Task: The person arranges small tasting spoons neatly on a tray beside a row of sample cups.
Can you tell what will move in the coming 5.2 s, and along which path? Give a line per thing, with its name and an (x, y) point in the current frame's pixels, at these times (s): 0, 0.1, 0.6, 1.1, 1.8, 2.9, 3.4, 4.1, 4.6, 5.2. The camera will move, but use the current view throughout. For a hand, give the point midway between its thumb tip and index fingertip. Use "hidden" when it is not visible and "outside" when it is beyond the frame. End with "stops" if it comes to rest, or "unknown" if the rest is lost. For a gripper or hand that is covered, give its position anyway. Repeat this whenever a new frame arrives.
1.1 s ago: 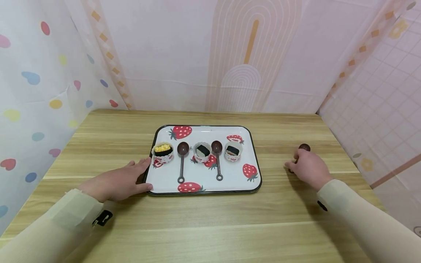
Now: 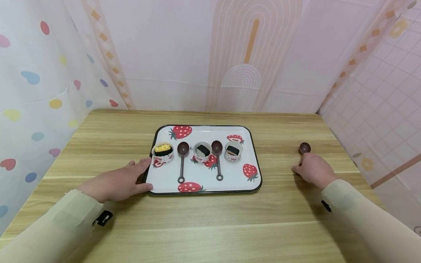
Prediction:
small brown tasting spoon: (303, 153) (304, 154) (300, 154) (296, 153) (279, 142) (250, 150) (247, 154) stops
right hand: (286, 170) (287, 171) (290, 171) (286, 171) (268, 164) (242, 170) (239, 175) stops

